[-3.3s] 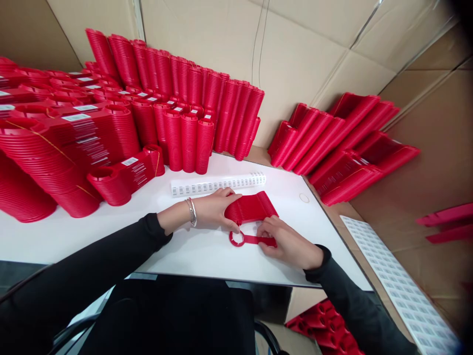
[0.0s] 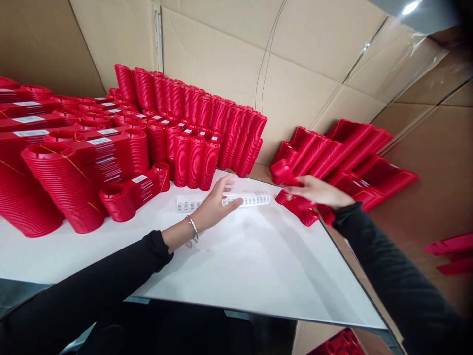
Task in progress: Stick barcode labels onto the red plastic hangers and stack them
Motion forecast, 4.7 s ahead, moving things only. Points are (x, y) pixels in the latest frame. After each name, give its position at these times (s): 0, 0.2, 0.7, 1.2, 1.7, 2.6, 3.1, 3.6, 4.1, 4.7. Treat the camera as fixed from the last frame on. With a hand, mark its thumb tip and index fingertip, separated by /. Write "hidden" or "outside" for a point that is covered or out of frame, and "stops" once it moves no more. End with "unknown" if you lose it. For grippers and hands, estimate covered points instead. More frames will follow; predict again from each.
bunch of red plastic hangers: (290, 184) (236, 211) (247, 198) (282, 189) (261, 199) (263, 198) (264, 197) (266, 196) stops
white strip of barcode labels: (224, 202) (224, 202) (224, 202) (230, 205) (208, 211) (231, 215) stops
left hand: (240, 199)/(234, 176) (237, 190)/(234, 184) (255, 183)/(252, 179) (240, 205)/(248, 194) (250, 205)/(246, 208) (273, 197)/(266, 200) (271, 197)/(266, 201) (272, 200)/(267, 198) (274, 206)/(270, 197) (276, 184)/(269, 168)
right hand: (284, 194)/(288, 198) (237, 217)/(242, 222) (253, 224)/(247, 219) (282, 210)/(279, 206) (266, 221)/(260, 215) (271, 217)/(265, 212) (270, 217)/(266, 212) (271, 218)/(268, 214) (270, 218)/(266, 211) (272, 218)/(269, 213)

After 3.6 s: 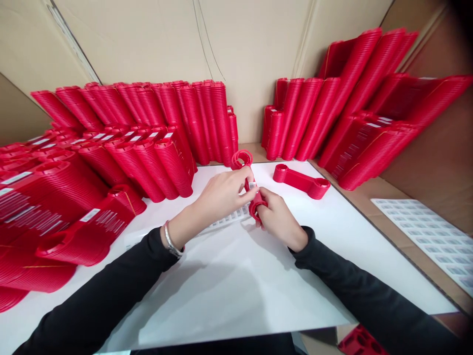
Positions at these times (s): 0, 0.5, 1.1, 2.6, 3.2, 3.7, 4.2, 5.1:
bunch of red plastic hangers: (250, 184) (251, 185) (248, 185) (249, 197) (251, 200) (250, 201) (251, 198) (251, 191)
white strip of barcode labels: (218, 221) (218, 221) (218, 221) (189, 226) (197, 232) stops
small white barcode label: (253, 185) (254, 186) (251, 189) (245, 217) (244, 216) (243, 217) (244, 216) (248, 212)
left hand: (254, 189)/(248, 188) (257, 195)/(250, 186) (248, 168)/(236, 150) (245, 203)/(245, 205) (253, 185)/(252, 190) (253, 184)/(251, 190) (257, 189)/(252, 187) (228, 169)/(240, 146)
right hand: (262, 208)/(256, 206) (260, 210)/(252, 203) (261, 210)/(255, 206) (267, 209)/(255, 205) (268, 210)/(255, 204) (267, 210)/(253, 203) (269, 212)/(259, 205) (272, 205)/(261, 199)

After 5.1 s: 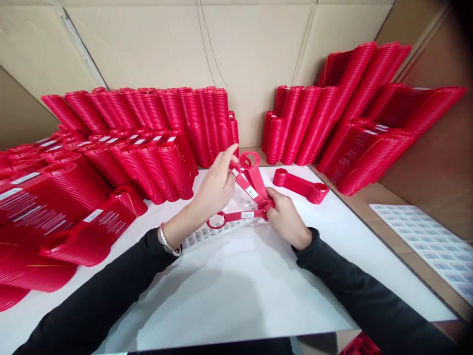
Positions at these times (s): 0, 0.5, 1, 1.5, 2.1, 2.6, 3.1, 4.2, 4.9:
bunch of red plastic hangers: (251, 194) (251, 200) (253, 199) (252, 201) (252, 201) (247, 208) (255, 200) (254, 204) (254, 204)
white strip of barcode labels: (198, 234) (194, 226) (191, 221) (193, 230) (193, 230) (193, 230) (193, 230) (174, 227) (180, 244)
small white barcode label: (251, 192) (248, 220) (247, 218) (245, 220) (244, 220) (241, 229) (253, 217) hidden hidden
small white barcode label: hidden hidden hidden (252, 193) (252, 192) (250, 195) (251, 197) (252, 222) (251, 220)
left hand: (229, 173)/(241, 151) (245, 204)/(247, 204) (248, 200)/(247, 205) (250, 191)/(247, 195) (249, 190)/(245, 194) (247, 176)/(236, 165) (238, 188)/(241, 191) (252, 210)/(251, 214) (255, 192)/(253, 195)
right hand: (272, 209)/(260, 203) (271, 211)/(258, 204) (271, 212)/(259, 205) (269, 212)/(256, 205) (269, 214)/(257, 206) (264, 218)/(254, 213) (275, 209)/(259, 199) stops

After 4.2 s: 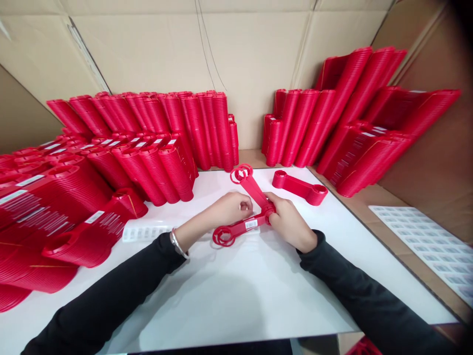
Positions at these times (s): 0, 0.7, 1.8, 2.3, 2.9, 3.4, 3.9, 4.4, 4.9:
bunch of red plastic hangers: (253, 205) (252, 206) (252, 208) (248, 210) (247, 216) (250, 219) (247, 224) (244, 221) (241, 226)
white strip of barcode labels: (174, 228) (180, 241) stops
small white barcode label: (251, 224) (249, 222) (248, 226) (243, 230) hidden hidden hidden hidden hidden
left hand: (251, 211)/(250, 215) (253, 194)/(251, 196) (255, 195)/(248, 195) (241, 171)/(236, 166) (251, 257)/(241, 249) (254, 265)/(247, 267) (246, 288)/(236, 286) (242, 253)/(233, 253) (228, 274)/(229, 257)
right hand: (275, 215)/(257, 203) (273, 214)/(255, 200) (272, 218)/(256, 207) (268, 222)/(248, 208) (267, 226)/(242, 199) (268, 232)/(242, 207) (265, 234)/(239, 210) (263, 234)/(236, 205) (262, 229)/(238, 205)

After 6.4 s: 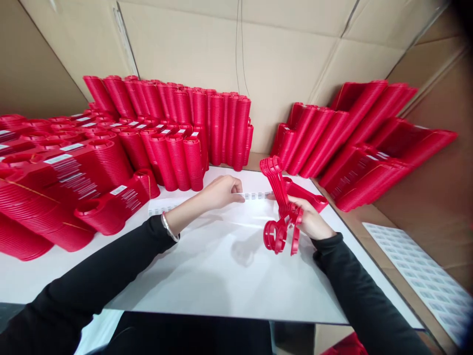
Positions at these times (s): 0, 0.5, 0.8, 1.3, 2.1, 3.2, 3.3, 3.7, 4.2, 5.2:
bunch of red plastic hangers: (280, 206) (293, 200) (294, 200) (300, 194) (314, 186) (321, 182) (321, 182) (320, 182) (309, 186) (248, 221)
white strip of barcode labels: (229, 200) (231, 191) (237, 191) (240, 189) (248, 192) (255, 189) (255, 189) (256, 190) (246, 194) (243, 195)
left hand: (246, 200)/(239, 198) (239, 196)/(230, 193) (240, 195)/(230, 195) (237, 191)/(227, 191) (230, 191)/(224, 191) (222, 189)/(216, 190) (222, 189)/(216, 191) (211, 192)/(205, 191) (205, 191)/(199, 195) (205, 189)/(208, 198)

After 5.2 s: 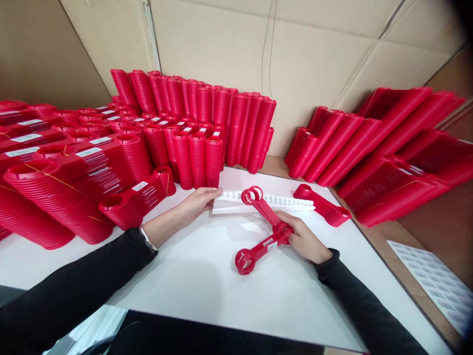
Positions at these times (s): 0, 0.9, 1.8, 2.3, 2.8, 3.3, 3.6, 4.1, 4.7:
bunch of red plastic hangers: (268, 229) (266, 226) (261, 213) (300, 192) (277, 196) (260, 212) (229, 205) (228, 206) (225, 211)
white strip of barcode labels: (264, 201) (265, 202) (264, 198) (254, 201) (256, 197) (254, 197) (259, 198) (265, 202) (271, 204)
left hand: (225, 192)/(226, 200) (230, 195)/(227, 202) (234, 209)/(234, 199) (233, 209)/(235, 204) (221, 197)/(222, 192) (222, 215)/(225, 196) (219, 206)/(220, 201) (220, 206)/(220, 207) (231, 200)/(228, 202)
right hand: (291, 237)/(262, 216) (288, 235)/(260, 216) (273, 227)/(258, 207) (290, 205)/(286, 194) (286, 219)/(280, 211) (281, 230)/(263, 216) (253, 216)/(238, 209) (248, 216)/(233, 210) (246, 219)/(231, 208)

